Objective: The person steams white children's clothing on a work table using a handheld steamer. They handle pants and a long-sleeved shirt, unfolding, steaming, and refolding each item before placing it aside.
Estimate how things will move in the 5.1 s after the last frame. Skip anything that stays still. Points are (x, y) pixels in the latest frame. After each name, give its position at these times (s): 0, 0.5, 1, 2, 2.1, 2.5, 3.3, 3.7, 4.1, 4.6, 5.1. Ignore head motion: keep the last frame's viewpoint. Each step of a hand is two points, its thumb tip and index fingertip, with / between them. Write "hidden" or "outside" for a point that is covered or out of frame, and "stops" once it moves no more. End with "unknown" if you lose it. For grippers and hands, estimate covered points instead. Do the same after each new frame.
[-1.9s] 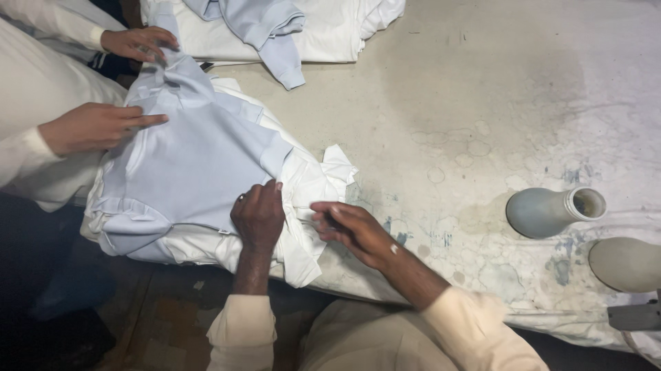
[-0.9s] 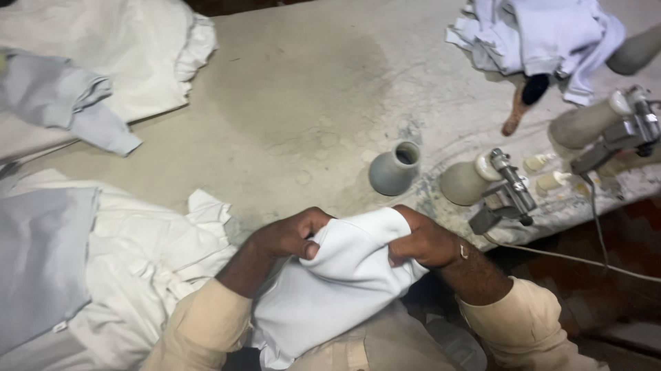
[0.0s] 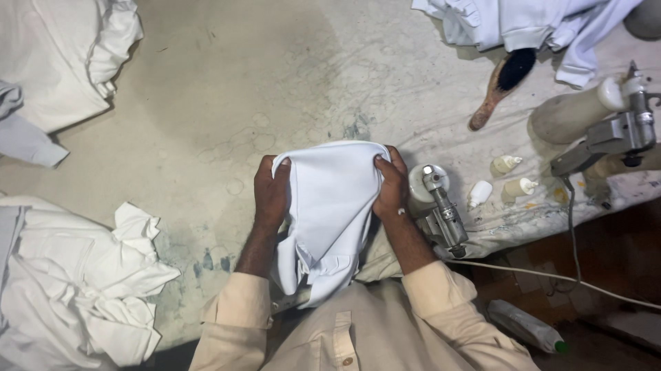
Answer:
metal spray gun with plastic tank and white cord: (438, 206) (438, 206) (432, 201) (432, 314) (434, 315) (431, 313) (430, 307) (427, 305) (424, 298) (421, 296) (422, 290)
left hand: (287, 161)/(289, 165) (310, 190)/(296, 163) (338, 192)/(317, 163) (344, 188)/(316, 165) (344, 188)/(316, 167) (345, 191)/(312, 169) (349, 183)/(318, 155) (348, 182)/(316, 159) (347, 184)/(316, 163) (346, 187)/(315, 163) (348, 192)/(308, 162)
right hand: (373, 152)/(366, 141) (390, 254)/(393, 234) (408, 223)/(421, 210) (411, 341)/(437, 322) (410, 342)/(436, 323) (409, 341)/(432, 324) (408, 339)/(428, 317) (405, 333)/(428, 314) (403, 328)/(426, 311) (400, 325)/(424, 307) (400, 322)/(423, 307)

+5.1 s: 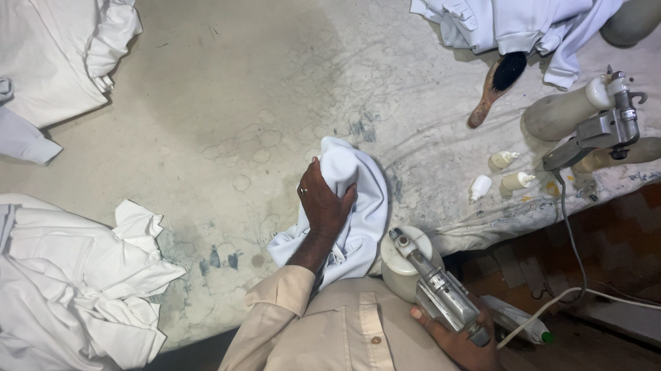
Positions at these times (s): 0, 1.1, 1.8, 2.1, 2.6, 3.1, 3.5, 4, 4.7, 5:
metal spray gun with plastic tank and white cord: (430, 280) (427, 288) (421, 289) (419, 288) (422, 291) (426, 291) (422, 294) (427, 288) stops
left hand: (353, 188)/(315, 158) (356, 178)/(320, 153) (354, 182)/(317, 160) (353, 183)/(318, 160) (350, 183)/(320, 160) (349, 184)/(316, 159) (351, 190)/(312, 159) (350, 192)/(310, 159) (345, 201)/(303, 153) (363, 188)/(323, 151)
right hand: (409, 312)/(430, 297) (408, 320)/(433, 304) (406, 319)/(428, 300) (405, 318)/(426, 299) (405, 321)/(426, 306) stops

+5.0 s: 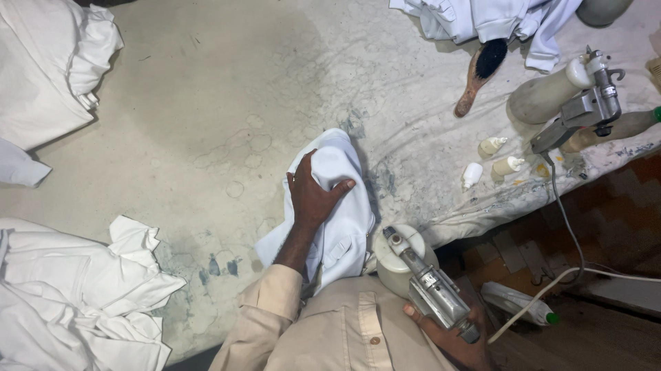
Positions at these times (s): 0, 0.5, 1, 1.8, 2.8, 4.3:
pale blue child's sweatshirt with animal faces: (333, 206) (332, 207) (330, 207) (327, 206) (314, 204) (269, 262)
metal spray gun with plastic tank and white cord: (421, 279) (425, 282) (421, 287) (424, 284) (422, 175) (425, 179)
left hand: (355, 185)/(313, 151) (348, 184)/(307, 154) (347, 185)/(301, 156) (340, 184)/(299, 157) (278, 182)/(281, 184) (208, 286)/(193, 279)
right hand: (406, 310)/(425, 297) (406, 313)/(429, 307) (405, 316)/(428, 298) (409, 314)/(429, 306) (405, 190)/(413, 187) (354, 262)/(365, 255)

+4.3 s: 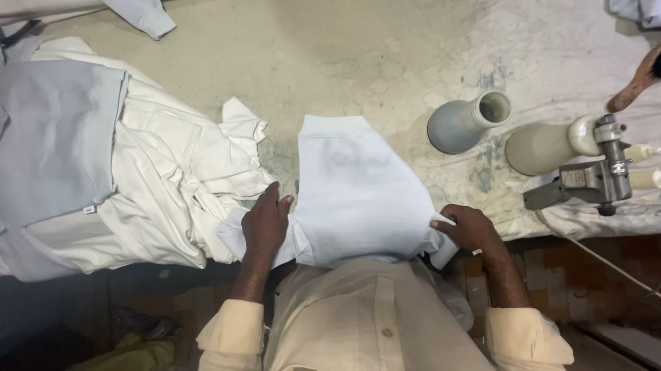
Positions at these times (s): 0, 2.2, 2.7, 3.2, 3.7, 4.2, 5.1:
pale blue child's sweatshirt with animal faces: (351, 196) (354, 213) (342, 181) (345, 180) (350, 82) (336, 165) (349, 176)
left hand: (291, 198)/(276, 186) (167, 145)/(183, 129) (183, 156)/(179, 144) (158, 132)/(179, 145) outside/(12, 92) (168, 206)/(156, 186) (175, 226)/(153, 221)
right hand: (432, 225)/(443, 222) (608, 217)/(573, 189) (509, 171)/(505, 155) (516, 164)/(505, 151) outside/(647, 149) (513, 198)/(506, 187) (488, 212)/(498, 201)

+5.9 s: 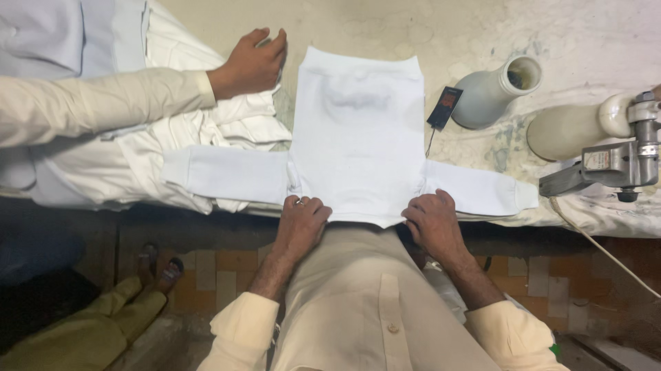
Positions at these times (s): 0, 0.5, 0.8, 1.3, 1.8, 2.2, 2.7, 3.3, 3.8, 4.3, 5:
pale blue child's sweatshirt with animal faces: (357, 139) (352, 140) (353, 142) (349, 150) (459, 169) (488, 153) (493, 118) (490, 119) (467, 129) (487, 125) (482, 128)
metal spray gun with plastic tank and white cord: (602, 144) (602, 144) (602, 144) (602, 144) (602, 144) (602, 144) (602, 144) (602, 144) (564, 149) (564, 147) (520, 247)
left hand: (323, 221)/(328, 212) (283, 55)/(280, 55) (337, 58)/(333, 57) (354, 49)/(353, 52) (446, 131)/(453, 130) (470, 90)/(467, 90) (490, 40)/(484, 46) (497, 33)/(488, 44) (456, 58)/(434, 53) (513, 92)/(470, 40) (496, 104)/(468, 63)
right hand: (408, 224)/(405, 215) (376, 194)/(384, 181) (379, 124)/(390, 108) (360, 164)/(366, 140) (510, 167)/(480, 145) (545, 105)/(523, 97) (565, 32)/(550, 33) (538, 63)/(588, 33) (537, 186)/(552, 179) (537, 173)/(537, 169) (522, 265)/(533, 258)

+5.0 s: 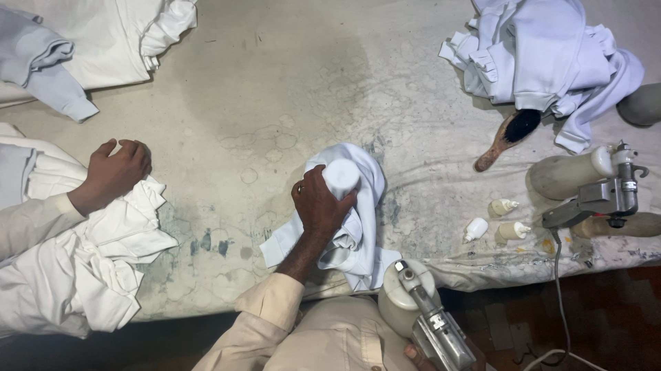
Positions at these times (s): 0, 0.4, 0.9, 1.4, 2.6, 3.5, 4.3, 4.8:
pale blue child's sweatshirt with animal faces: (343, 216) (342, 215) (339, 214) (339, 214) (338, 218) (341, 219) (369, 242) (354, 256)
metal spray gun with plastic tank and white cord: (421, 312) (425, 315) (426, 310) (422, 308) (422, 306) (437, 279) (445, 195) (445, 195)
left hand: (354, 194)/(323, 166) (354, 203)/(331, 183) (343, 208)/(347, 193) (343, 212)/(347, 194) (349, 231)/(351, 220) (340, 281)/(354, 272) (343, 245)/(350, 238) (259, 232)/(272, 208)
right hand: (422, 332)/(434, 322) (415, 343)/(433, 327) (408, 346)/(432, 321) (404, 341)/(428, 316) (402, 339)/(421, 318) (426, 317)/(431, 307) (405, 289)/(417, 258) (467, 290)/(445, 217)

